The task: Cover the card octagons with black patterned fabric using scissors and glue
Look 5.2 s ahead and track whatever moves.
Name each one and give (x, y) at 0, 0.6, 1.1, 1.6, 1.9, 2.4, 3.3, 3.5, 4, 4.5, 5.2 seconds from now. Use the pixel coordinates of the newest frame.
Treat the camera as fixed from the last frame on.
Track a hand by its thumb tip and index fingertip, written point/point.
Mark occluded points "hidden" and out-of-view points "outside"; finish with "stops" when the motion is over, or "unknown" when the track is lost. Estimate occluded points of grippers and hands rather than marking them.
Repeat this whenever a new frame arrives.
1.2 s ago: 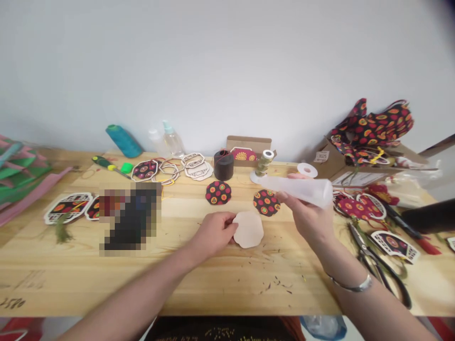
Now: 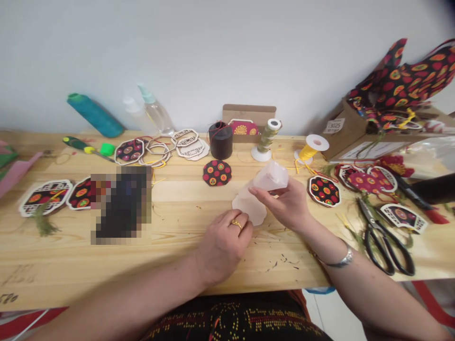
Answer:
translucent white glue bottle: (267, 180) (264, 183) (267, 180) (272, 176) (276, 175) (280, 176) (277, 185) (280, 182) (269, 184) (269, 182) (284, 175)
right hand: (252, 188)/(258, 186) (248, 190)/(255, 187) (252, 188)/(258, 185) (257, 184)/(263, 180) (261, 182)/(266, 180) (265, 183)/(271, 182) (265, 195)/(271, 194) (265, 191)/(271, 191) (255, 192)/(261, 187) (255, 189)/(260, 184) (268, 183)/(272, 179)

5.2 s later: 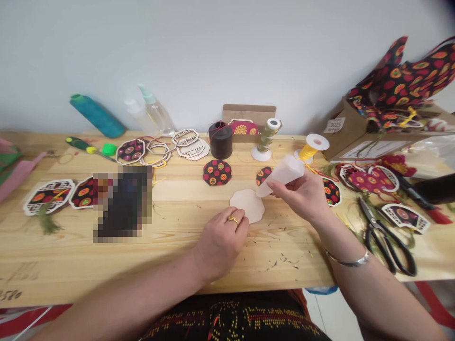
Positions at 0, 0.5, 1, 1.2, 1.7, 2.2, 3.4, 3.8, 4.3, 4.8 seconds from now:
translucent white glue bottle: (283, 174) (269, 183) (261, 188) (260, 189) (257, 196) (260, 192) (261, 198) (262, 198) (262, 199) (264, 202)
left hand: (241, 224)/(249, 222) (241, 223)/(228, 175) (242, 220)/(227, 170) (242, 220)/(227, 170) (244, 219)/(226, 170) (242, 220)/(226, 171) (226, 198)/(228, 198) (226, 202)/(227, 206) stops
right hand: (268, 182)/(272, 179) (256, 191)/(262, 188) (249, 196)/(256, 192) (248, 198)/(254, 195) (248, 205)/(253, 202) (248, 200)/(253, 196) (250, 209)/(253, 205) (251, 210)/(255, 206) (251, 211)/(257, 208) (252, 217)/(258, 211)

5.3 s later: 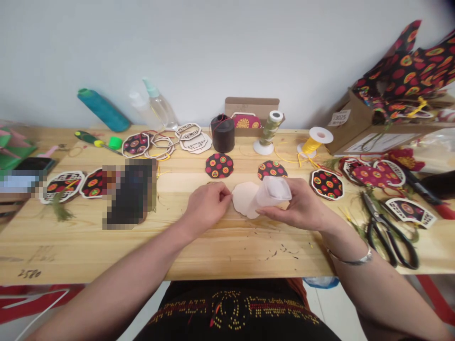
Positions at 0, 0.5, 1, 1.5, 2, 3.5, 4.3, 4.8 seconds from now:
translucent white glue bottle: (271, 194) (280, 187) (284, 178) (277, 177) (270, 182) (361, 83) (292, 118) (289, 119)
left hand: (228, 196)/(229, 200) (228, 195)/(229, 200) (228, 195)/(229, 199) (227, 195)/(229, 200) (228, 195)/(229, 199) (228, 186)/(227, 184) stops
right hand: (259, 209)/(265, 205) (268, 204)/(272, 198) (269, 192)/(272, 186) (263, 188)/(268, 185) (258, 194)/(265, 191) (332, 110)/(360, 83) (291, 119)/(295, 120) (285, 121)/(289, 127)

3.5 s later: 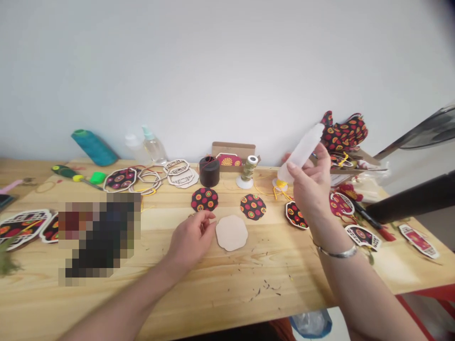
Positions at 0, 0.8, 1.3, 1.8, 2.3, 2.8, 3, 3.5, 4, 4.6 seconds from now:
translucent white glue bottle: (301, 152) (266, 162) stops
black patterned fabric octagon: (252, 207) (252, 207) (252, 207) (252, 207) (252, 207) (252, 207) (252, 207) (252, 205) (234, 236) (238, 234)
left hand: (214, 222)/(213, 219) (213, 222)/(213, 220) (212, 222)/(214, 219) (212, 221)/(214, 218) (208, 226)/(213, 212) (211, 229)/(217, 215) (212, 228)/(216, 215) (218, 226)/(220, 214) (230, 239)/(237, 227) (232, 243)/(234, 241)
right hand: (290, 163)/(304, 148) (267, 161)/(270, 162) (262, 162)/(265, 166) (261, 191)/(260, 198) (257, 219)/(244, 210) (255, 222)/(244, 214) (258, 217)/(249, 212) (258, 212)/(255, 216) (249, 223)/(248, 227) (247, 230)/(251, 238)

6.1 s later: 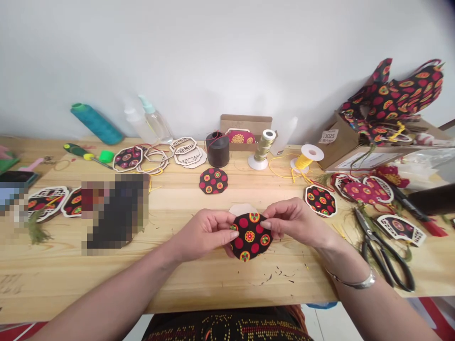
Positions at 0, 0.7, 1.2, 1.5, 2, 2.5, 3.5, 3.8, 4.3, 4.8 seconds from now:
black patterned fabric octagon: (250, 236) (249, 229) (245, 223) (245, 222) (245, 222) (245, 223) (244, 222) (244, 221) (246, 224) (246, 225)
left hand: (244, 236)/(249, 234) (238, 227)/(231, 238) (232, 218)/(229, 229) (231, 219)/(228, 228) (231, 221)/(228, 228) (229, 222)/(227, 229) (228, 220)/(227, 227) (229, 215)/(228, 214) (230, 221)/(229, 219) (229, 220)/(230, 219)
right hand: (263, 226)/(263, 231) (258, 224)/(270, 230) (255, 218)/(267, 226) (255, 215)/(264, 224) (256, 210)/(261, 219) (255, 211)/(256, 217) (254, 208)/(255, 213) (253, 207)/(254, 210) (253, 212)/(254, 212) (253, 212)/(255, 213)

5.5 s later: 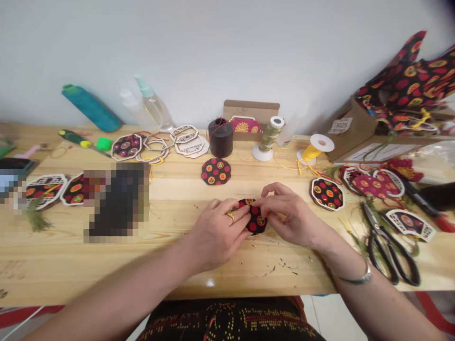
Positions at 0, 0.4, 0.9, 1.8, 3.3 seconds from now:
left hand: (250, 230)/(253, 216) (249, 226)/(246, 212) (225, 199)/(228, 194) (223, 204)/(228, 188) (239, 215)/(241, 190)
right hand: (274, 213)/(264, 222) (271, 214)/(264, 225) (273, 215)/(261, 224) (262, 222)/(253, 233) (278, 207)/(274, 221)

